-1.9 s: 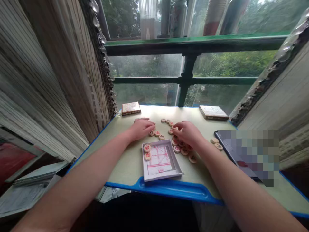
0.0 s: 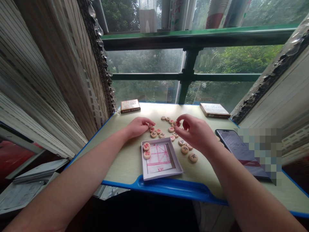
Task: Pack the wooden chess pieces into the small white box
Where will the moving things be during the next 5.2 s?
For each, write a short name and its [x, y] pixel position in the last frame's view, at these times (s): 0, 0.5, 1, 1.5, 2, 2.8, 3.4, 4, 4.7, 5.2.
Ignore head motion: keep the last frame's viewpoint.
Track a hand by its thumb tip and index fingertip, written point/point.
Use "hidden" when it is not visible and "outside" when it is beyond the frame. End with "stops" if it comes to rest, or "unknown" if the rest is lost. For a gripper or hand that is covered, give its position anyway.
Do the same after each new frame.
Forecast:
round wooden chess piece with red character: [177, 125] [153, 149] [150, 150] [148, 153] [147, 152] stops
left hand: [147, 127]/[155, 126] [148, 126]/[153, 127] [148, 127]/[153, 128] [149, 127]/[153, 128] [149, 126]/[153, 126] [151, 128]/[158, 127] [151, 124]/[155, 124] [152, 129]/[154, 128] stops
right hand: [175, 127]/[176, 125] [151, 154]/[154, 151] [150, 154]/[147, 150] [150, 159]/[149, 156] [151, 153]/[145, 151] [153, 155]/[146, 157] [157, 146]/[154, 148] [172, 124]/[168, 125] [172, 123]/[169, 123] [169, 123]/[166, 125]

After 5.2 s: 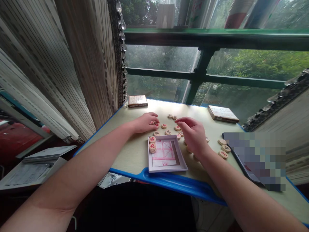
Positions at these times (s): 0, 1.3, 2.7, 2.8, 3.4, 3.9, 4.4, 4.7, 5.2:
round wooden chess piece with red character: [156, 124] [162, 132] [157, 163] [157, 164] [155, 164] [153, 162] [153, 161] [152, 160] [151, 159]
left hand: [158, 127]/[159, 124] [164, 123]/[162, 126] [161, 120]/[157, 123] [161, 120]/[157, 124] [159, 120]/[156, 123] [157, 118]/[155, 122] [162, 125]/[159, 127] [163, 128]/[161, 129] [161, 138]/[158, 139]
right hand: [179, 121]/[174, 123] [162, 135]/[160, 133] [164, 164]/[153, 162] [165, 166]/[155, 167] [158, 167]/[155, 167] [156, 165]/[154, 163] [158, 164]/[154, 162] [155, 162]/[154, 160] [155, 160]/[158, 157]

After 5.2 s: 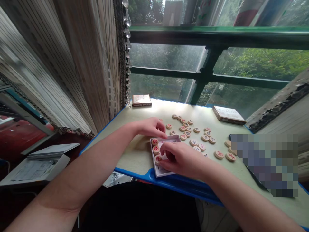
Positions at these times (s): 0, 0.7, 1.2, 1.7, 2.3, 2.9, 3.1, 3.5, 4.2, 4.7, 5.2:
left hand: [167, 138]/[163, 139] [164, 137]/[163, 139] [165, 122]/[163, 124] [160, 122]/[161, 122] [160, 125]/[162, 124] [162, 125]/[161, 120] [162, 126]/[161, 121] [159, 121]/[161, 122] [162, 125]/[161, 123] [161, 127]/[162, 119] [154, 124]/[160, 118]
right hand: [162, 161]/[165, 158] [165, 154]/[166, 160] [185, 126]/[182, 126] [184, 128]/[181, 129] [181, 128]/[180, 129] [181, 128]/[180, 128] [181, 128]/[181, 129] [182, 128]/[181, 128] [179, 126]/[178, 124] [180, 128]/[180, 128] [179, 128]/[180, 128]

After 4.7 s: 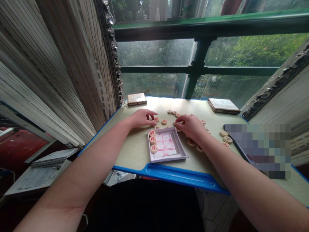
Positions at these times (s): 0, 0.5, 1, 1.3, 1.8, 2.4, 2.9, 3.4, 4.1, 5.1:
round wooden chess piece with red character: hidden hidden hidden hidden hidden hidden hidden hidden [205, 103] [157, 143]
left hand: [157, 124]/[158, 115] [149, 121]/[155, 115] [149, 121]/[154, 117] [149, 121]/[154, 117] [150, 123]/[155, 117] [153, 122]/[154, 120] [152, 123]/[153, 121] [155, 126]/[153, 121] [154, 115]/[152, 120] [154, 120]/[153, 120]
right hand: [175, 123]/[176, 123] [174, 123]/[175, 123] [179, 120]/[178, 120] [179, 117]/[179, 118] [177, 122]/[176, 123] [178, 124]/[177, 126] [181, 121]/[177, 120] [176, 122]/[175, 121] [205, 100]/[205, 100] [159, 146]/[158, 148]

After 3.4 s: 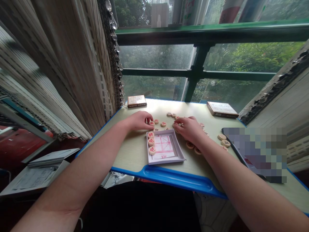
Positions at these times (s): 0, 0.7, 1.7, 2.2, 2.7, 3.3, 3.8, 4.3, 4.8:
round wooden chess piece with red character: hidden [205, 106] [156, 145] [153, 147] stops
round wooden chess piece with red character: hidden hidden hidden hidden hidden hidden [177, 118] [177, 121] [171, 121]
left hand: [154, 128]/[152, 123] [153, 117]/[151, 122] [153, 122]/[152, 122] [153, 122]/[151, 123] [153, 123]/[152, 123] stops
right hand: [174, 125]/[173, 123] [203, 103]/[204, 104] [157, 148]/[156, 150] [156, 150]/[153, 153] [157, 150]/[151, 153] [158, 148]/[152, 151] [179, 118]/[177, 113] [175, 122]/[175, 122] [171, 124]/[168, 120]

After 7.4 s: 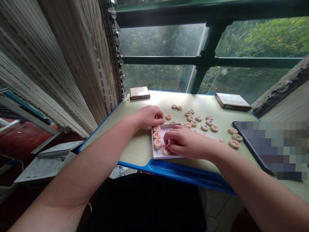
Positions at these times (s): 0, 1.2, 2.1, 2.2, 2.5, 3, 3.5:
round wooden chess piece with red character: [167, 151] [166, 151] [167, 149] [166, 149] [164, 151] [163, 151] [159, 153]

